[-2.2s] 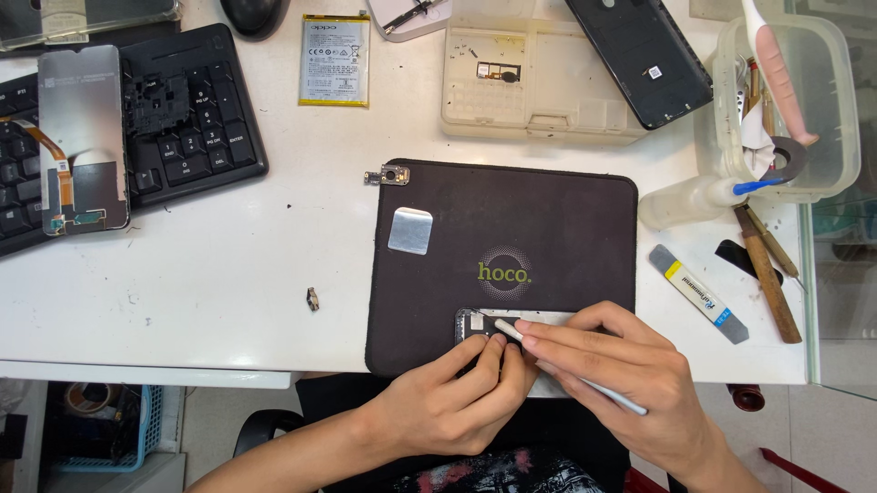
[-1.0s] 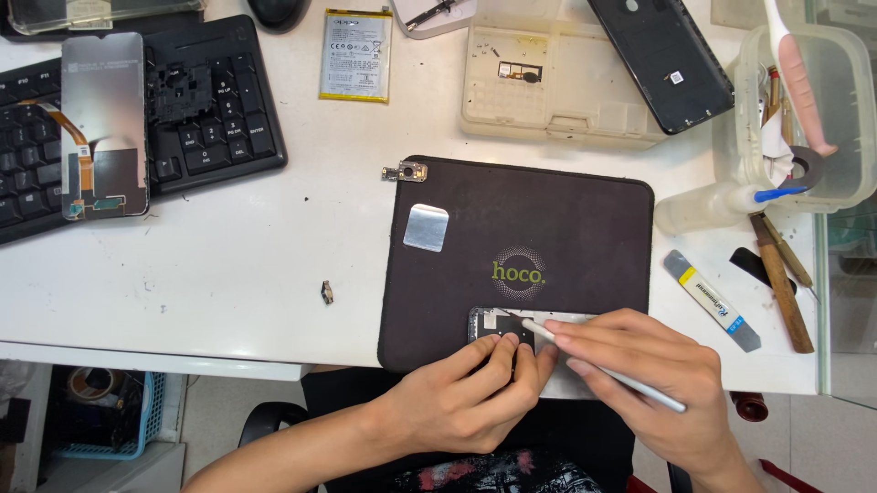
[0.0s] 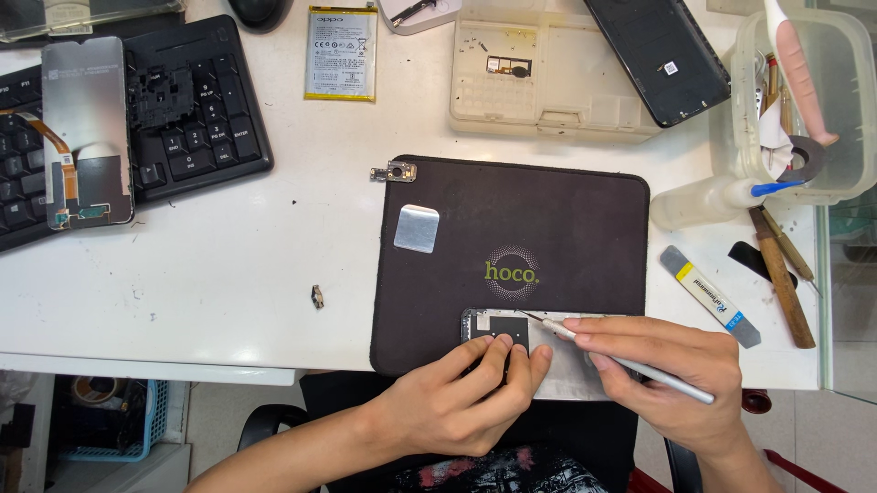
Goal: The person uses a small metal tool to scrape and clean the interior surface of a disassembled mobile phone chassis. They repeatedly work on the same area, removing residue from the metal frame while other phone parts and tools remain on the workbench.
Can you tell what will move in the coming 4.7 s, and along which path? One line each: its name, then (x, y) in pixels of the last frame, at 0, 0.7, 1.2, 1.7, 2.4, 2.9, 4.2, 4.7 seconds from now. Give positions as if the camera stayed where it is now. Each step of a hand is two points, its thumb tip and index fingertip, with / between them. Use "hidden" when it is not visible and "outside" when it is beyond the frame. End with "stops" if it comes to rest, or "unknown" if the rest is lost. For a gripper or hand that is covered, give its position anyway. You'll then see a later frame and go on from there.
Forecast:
silver phone chassis: (558, 356) (557, 360) (558, 360) (554, 364) (556, 363) (549, 372) (556, 359) (555, 357)
silver craft knife: (621, 356) (596, 357) (606, 360) (585, 355) (585, 349) (570, 353) (600, 356) (620, 359)
right hand: (596, 356)/(586, 331) (580, 361)/(566, 336) (582, 365)/(562, 335) (568, 357)/(552, 331) (568, 357)/(547, 324) (562, 364)/(543, 333) (588, 367)/(568, 335) (607, 371)/(580, 336)

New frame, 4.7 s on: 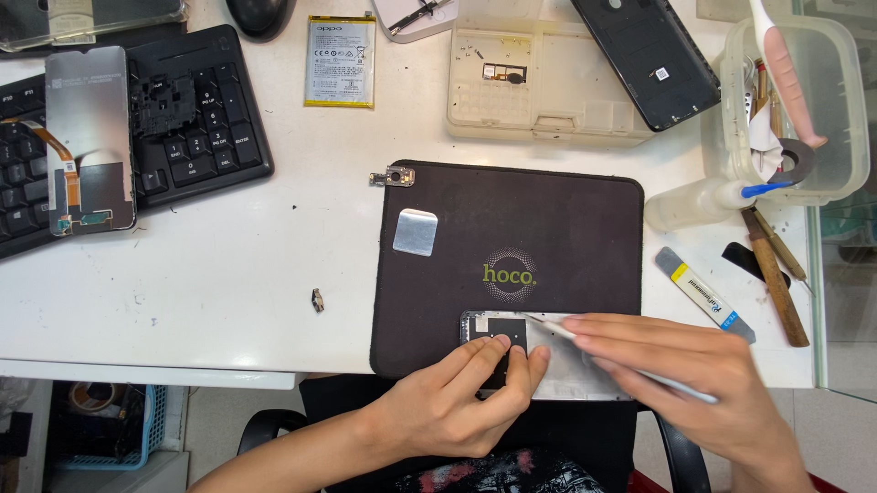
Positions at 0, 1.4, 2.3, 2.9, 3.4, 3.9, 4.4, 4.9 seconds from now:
silver phone chassis: (556, 356) (561, 388) (581, 467) (547, 344) stops
silver craft knife: (621, 357) (605, 342) (653, 346) (689, 349) (633, 353) (633, 349) (639, 359) (614, 349)
left hand: (519, 381)/(541, 352) (517, 401)/(537, 379) (493, 424)/(522, 409) (499, 363)/(521, 339) stops
right hand: (607, 370)/(580, 336) (592, 351)/(584, 340) (719, 396)/(709, 367) (703, 347)/(655, 338) (602, 348)/(609, 331) (598, 347)/(607, 327) (599, 349)/(605, 333) (578, 344)/(580, 322)

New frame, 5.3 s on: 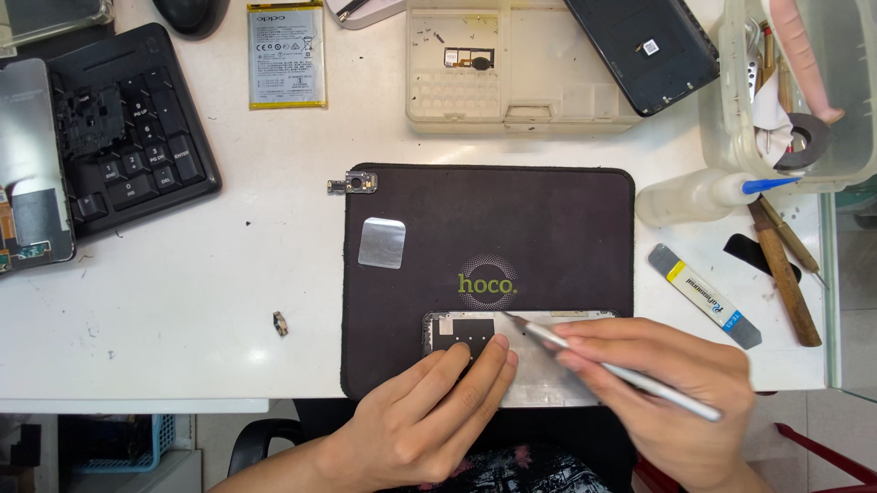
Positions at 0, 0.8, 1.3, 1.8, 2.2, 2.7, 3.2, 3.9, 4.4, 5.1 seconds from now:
silver phone chassis: (529, 359) (530, 360) (527, 359) (514, 378) (538, 412) (507, 436) (501, 430) (493, 418) (495, 409) (498, 425)
silver craft knife: (611, 366) (687, 364) (582, 356) (547, 348) (643, 332) (628, 352) (597, 376) (641, 382) (654, 374) (584, 398)
left hand: (478, 385)/(507, 353) (475, 389)/(508, 361) (476, 390)/(505, 355) (485, 388)/(501, 360) (497, 434)/(514, 404) (479, 434)/(510, 394) (481, 416)/(505, 382) (486, 420)/(476, 379) (512, 418)/(454, 404) (468, 408)/(498, 376)
right hand: (572, 355)/(574, 332) (643, 355)/(652, 330) (542, 361)/(544, 329) (507, 363)/(498, 325) (608, 327)/(595, 307) (593, 347)/(577, 314) (546, 357)/(539, 332) (595, 377)/(581, 364) (599, 363)/(588, 352) (539, 364)/(542, 345)

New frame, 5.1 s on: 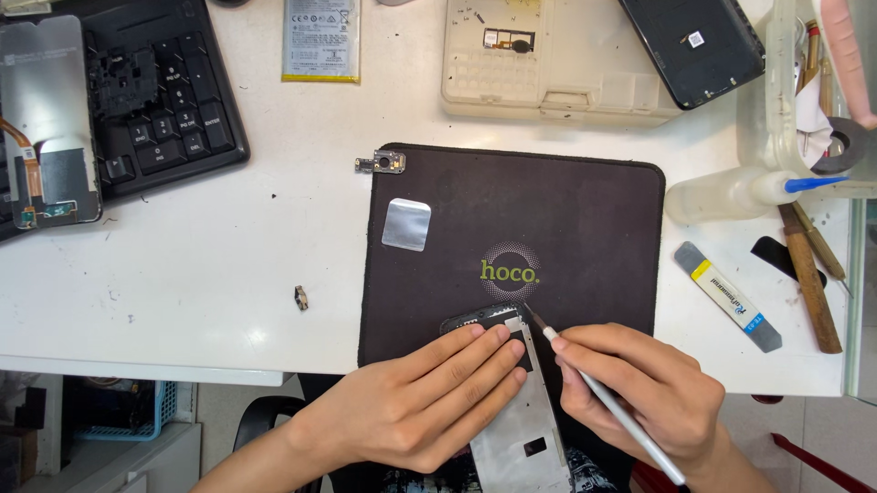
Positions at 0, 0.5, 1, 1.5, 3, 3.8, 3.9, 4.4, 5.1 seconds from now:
silver craft knife: (604, 394) (599, 394) (597, 392) (604, 391) (625, 349) (623, 349) (626, 350) (616, 348) (615, 349)
right hand: (558, 358)/(564, 338) (554, 357)/(561, 339) (551, 353)/(555, 337) (559, 352)/(563, 337) (566, 339)/(554, 321) (560, 338)/(550, 320) stops

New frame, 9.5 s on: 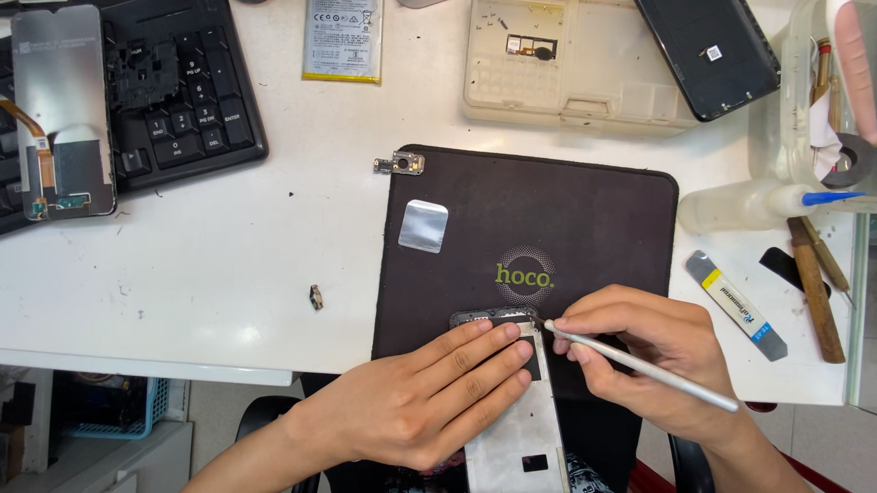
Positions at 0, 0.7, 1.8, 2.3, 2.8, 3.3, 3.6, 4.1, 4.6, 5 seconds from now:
silver craft knife: (632, 360) (626, 349) (641, 353) (647, 348) (651, 350) (650, 356) (642, 366) (640, 367) (644, 371) (651, 374)
right hand: (575, 351)/(561, 326) (569, 344)/(552, 320) (585, 343)/(571, 317) (591, 335)/(575, 319) (594, 334)/(579, 320) (591, 339)/(577, 325) (582, 344)/(572, 329) (584, 343)/(574, 331) stops

